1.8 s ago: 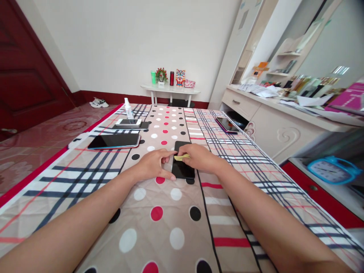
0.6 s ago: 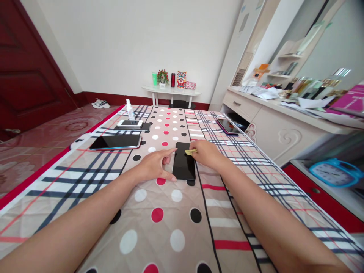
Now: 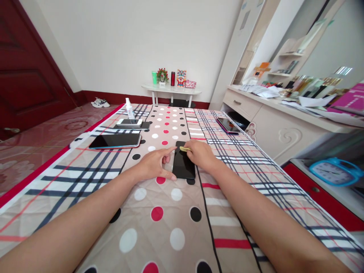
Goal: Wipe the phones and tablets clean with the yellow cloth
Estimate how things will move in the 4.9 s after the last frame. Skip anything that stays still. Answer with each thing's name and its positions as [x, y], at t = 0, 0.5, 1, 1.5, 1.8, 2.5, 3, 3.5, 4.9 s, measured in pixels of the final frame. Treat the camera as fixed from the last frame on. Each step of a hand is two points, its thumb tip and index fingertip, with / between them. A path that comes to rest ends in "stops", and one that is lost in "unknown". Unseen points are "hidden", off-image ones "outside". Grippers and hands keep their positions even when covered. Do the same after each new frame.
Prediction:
yellow cloth: [185, 149] [187, 143] [182, 142] [179, 148] [177, 152] [175, 164] [195, 184] [186, 145] [197, 184]
left hand: [175, 178]/[177, 147] [176, 178]/[177, 148] [175, 178]/[177, 147] [175, 178]/[177, 147] [176, 179]/[173, 149] [174, 177]/[171, 136] [175, 177]/[173, 138] stops
right hand: [189, 151]/[184, 149] [193, 145]/[188, 145] [188, 145]/[180, 144] [181, 150]/[170, 147] [180, 153]/[169, 147] [174, 166]/[172, 170] [186, 177]/[180, 179] [189, 146]/[184, 147] [186, 171]/[182, 172]

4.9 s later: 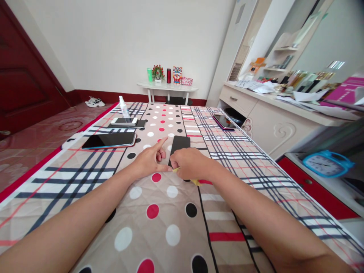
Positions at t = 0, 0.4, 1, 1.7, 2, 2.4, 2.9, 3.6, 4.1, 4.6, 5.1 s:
yellow cloth: [192, 180] [201, 171] [190, 163] [178, 155] [184, 145] [179, 149] [183, 143] [175, 150] stops
left hand: [171, 169]/[168, 137] [172, 169]/[168, 137] [172, 169]/[168, 138] [171, 169]/[169, 139] [172, 169]/[169, 140] [171, 169]/[170, 142] [172, 169]/[171, 146] [172, 169]/[171, 148] [172, 169]/[173, 150] stops
right hand: [181, 168]/[178, 169] [189, 161]/[186, 160] [191, 153]/[188, 152] [182, 155]/[178, 156] [189, 144]/[184, 145] [184, 148]/[178, 149] [186, 143]/[181, 143] [181, 150]/[176, 150] stops

